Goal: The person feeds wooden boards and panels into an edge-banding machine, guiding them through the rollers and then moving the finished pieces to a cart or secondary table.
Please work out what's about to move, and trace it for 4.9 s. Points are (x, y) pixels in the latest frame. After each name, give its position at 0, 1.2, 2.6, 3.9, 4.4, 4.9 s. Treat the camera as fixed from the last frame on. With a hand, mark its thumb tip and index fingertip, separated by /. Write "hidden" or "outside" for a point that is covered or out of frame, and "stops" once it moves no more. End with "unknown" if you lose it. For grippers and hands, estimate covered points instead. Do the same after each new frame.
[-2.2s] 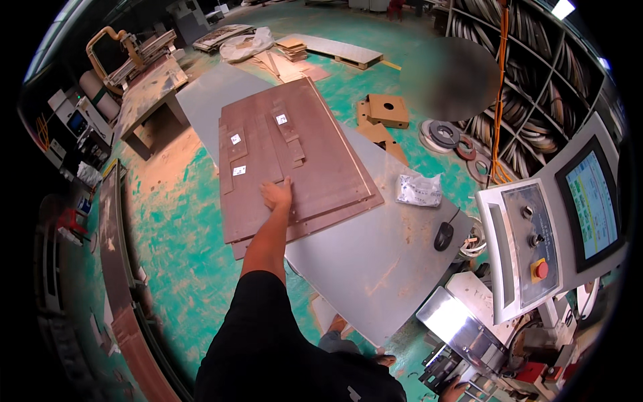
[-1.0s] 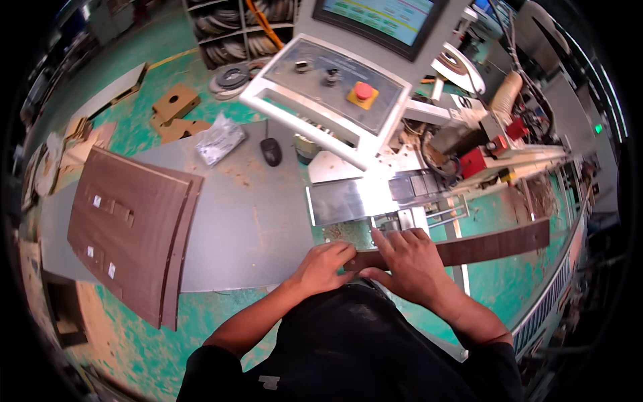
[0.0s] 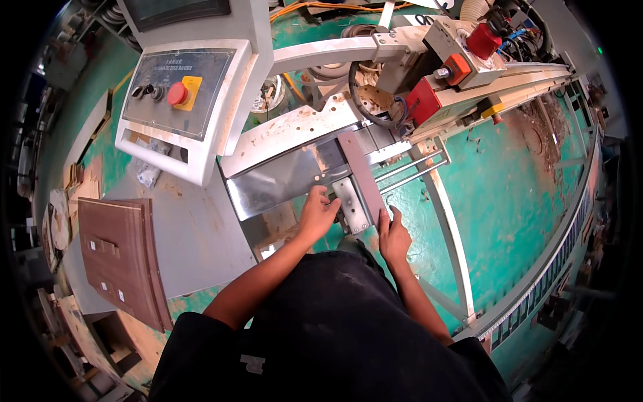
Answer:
long narrow brown wood strip: (366, 187) (362, 186) (461, 163) hidden hidden hidden
long narrow brown wood strip with label: hidden hidden hidden (110, 243) (119, 254) (135, 277)
sliding metal feed guide: (354, 204) (352, 201) (422, 171) (383, 193) (370, 190) (344, 204)
left hand: (338, 202)/(326, 192) (363, 189)/(363, 193) (410, 165)/(405, 174) (126, 241)/(131, 247) (155, 251)/(163, 256) (168, 274)/(176, 267)
right hand: (384, 214)/(392, 211) (373, 197)/(384, 191) (443, 151)/(456, 139) (400, 175)/(399, 172) (383, 176)/(405, 169) (361, 189)/(376, 171)

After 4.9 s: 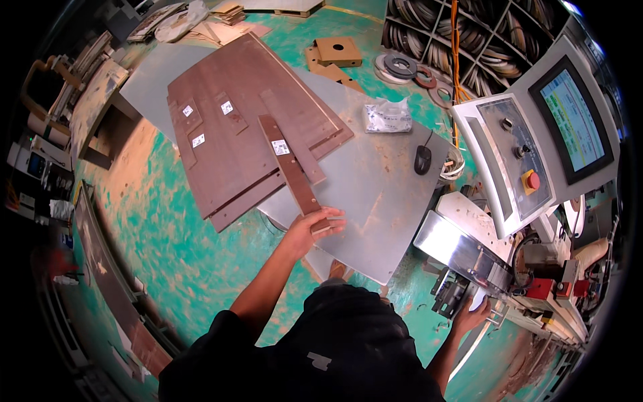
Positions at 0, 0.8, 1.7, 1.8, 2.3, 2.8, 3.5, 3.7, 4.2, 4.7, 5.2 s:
long narrow brown wood strip with label: (292, 173) (439, 298) (470, 295) (470, 294) (470, 294) (475, 294) (504, 321) (513, 334) hidden hidden hidden
long narrow brown wood strip: (294, 136) (294, 136) (294, 136) (294, 136) (294, 136) (294, 136) (294, 136) (294, 136) (297, 133) (318, 132) (512, 324)
sliding metal feed guide: (460, 297) (477, 303) (454, 301) (454, 301) (457, 299) (461, 303) (486, 320) (474, 317) (461, 302) stops
left hand: (324, 210)/(337, 214) (427, 262)/(446, 259) (459, 287)/(448, 292) (459, 287)/(448, 292) (469, 297)/(462, 295) (474, 303)/(467, 301) (491, 314)/(481, 313) (480, 310)/(471, 306) (315, 166)/(302, 171) (346, 197)/(342, 186) (451, 308)/(451, 296)
right hand: (473, 298)/(487, 297) (450, 331)/(444, 342) (463, 320)/(470, 319) (463, 319)/(470, 318) (468, 311)/(472, 311) (480, 302)/(470, 313) (510, 316)/(507, 321) (511, 321)/(517, 320) (482, 311)/(482, 307) (492, 290)/(498, 283) (487, 320)/(495, 303)

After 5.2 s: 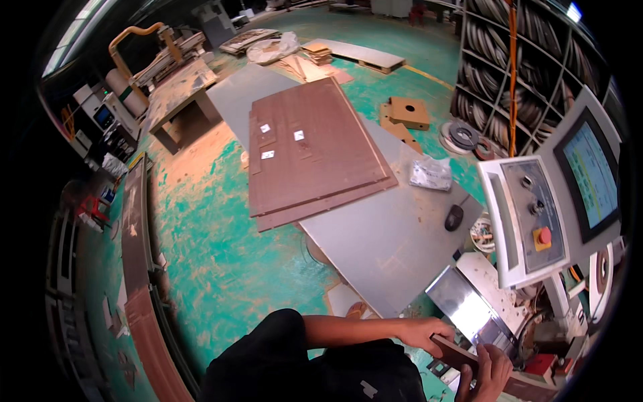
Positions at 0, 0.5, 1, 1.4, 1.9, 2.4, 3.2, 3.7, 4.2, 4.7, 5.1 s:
long narrow brown wood strip: (492, 373) (470, 391) (473, 369) (475, 367) (483, 364) (497, 382) outside hidden hidden hidden hidden
short brown wood strip with label: (300, 140) (300, 140) (300, 140) (300, 140) (300, 140) (300, 140) (300, 140) (300, 140) (295, 141) (376, 226) (449, 318)
sliding metal feed guide: (458, 363) (458, 363) (452, 362) (449, 361) (453, 362) (469, 379) (472, 381) (457, 366) (460, 367) (470, 355) (453, 367)
left hand: (441, 354)/(445, 344) (485, 349)/(477, 349) (464, 341)/(455, 344) (466, 357)/(455, 355) (469, 363)/(462, 361) (481, 381)/(474, 380) (474, 368)/(463, 363) (327, 183)/(315, 184) (311, 156)/(295, 158) (328, 216)/(336, 213) (437, 282)/(448, 276)
right hand: (469, 369)/(483, 353) outside (441, 394)/(427, 401) (439, 392)/(427, 400) (471, 368)/(456, 377) (484, 384)/(468, 394) (487, 392)/(491, 391) (472, 373)/(471, 375) (478, 375)/(468, 382) (472, 361)/(483, 364) (473, 381)/(463, 380)

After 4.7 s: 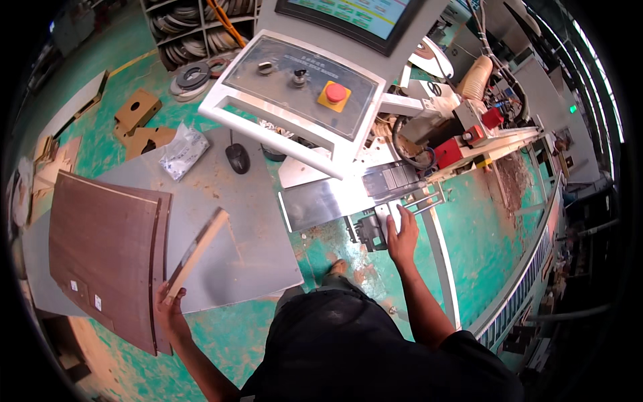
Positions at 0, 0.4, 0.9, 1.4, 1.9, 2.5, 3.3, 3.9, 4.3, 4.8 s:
short brown wood strip with label: (198, 253) (338, 252) (369, 253) (399, 217) (394, 199) (420, 193) (464, 188) hidden hidden hidden
long narrow brown wood strip: (87, 308) (87, 308) (87, 308) (87, 308) (87, 308) (87, 308) (87, 308) (87, 308) (85, 299) (99, 280)
sliding metal feed guide: (388, 221) (387, 233) (376, 231) stops
left hand: (168, 297)/(168, 282) (289, 241)/(292, 218) (333, 202)/(350, 205) (372, 194)/(379, 198) (381, 210)/(379, 223) (409, 204)/(408, 216) (406, 238)/(398, 251) (110, 306)/(103, 313) (105, 301)/(94, 299) (127, 301)/(109, 295)
right hand: (395, 218)/(406, 208) (414, 219)/(406, 224) (416, 271)/(399, 267) (396, 229)/(394, 241) (395, 214)/(393, 224) (421, 206)/(418, 218) (455, 201)/(458, 202) (377, 255)/(381, 252) (355, 265)/(361, 262) (351, 268)/(357, 264)

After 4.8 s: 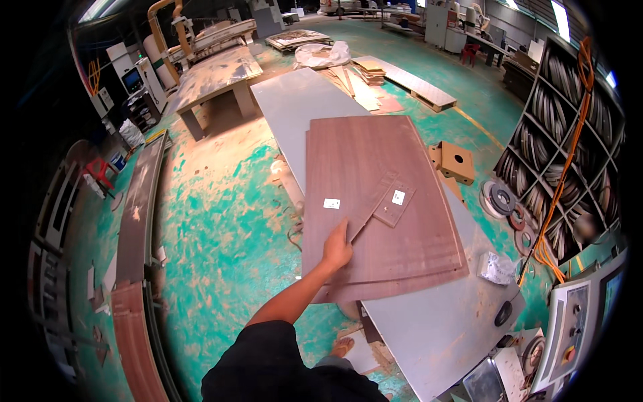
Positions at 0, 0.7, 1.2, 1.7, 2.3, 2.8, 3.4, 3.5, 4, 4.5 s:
long narrow brown wood strip: (366, 211) outside outside outside outside outside hidden hidden hidden hidden
left hand: (346, 242)/(345, 218) outside/(415, 397) outside outside outside outside unknown

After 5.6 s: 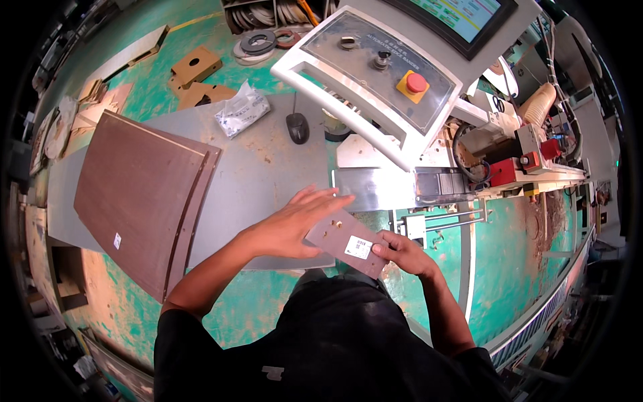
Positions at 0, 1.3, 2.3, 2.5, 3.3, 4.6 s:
small wide brown board with label: (349, 242) (427, 199) (476, 199) (492, 202) hidden hidden
large brown wood panel: (141, 199) (141, 199) (141, 199) (141, 199) (134, 196) (210, 294)
left hand: (322, 243)/(345, 197) (428, 207)/(425, 223) (474, 210)/(464, 219) (438, 228)/(431, 241) (156, 279)/(163, 285) (170, 339)/(185, 330)
right hand: (375, 247)/(372, 251) (443, 215)/(436, 227) (490, 212)/(482, 215) (470, 234)/(464, 235) (410, 257)/(406, 256) (335, 308)/(335, 302)

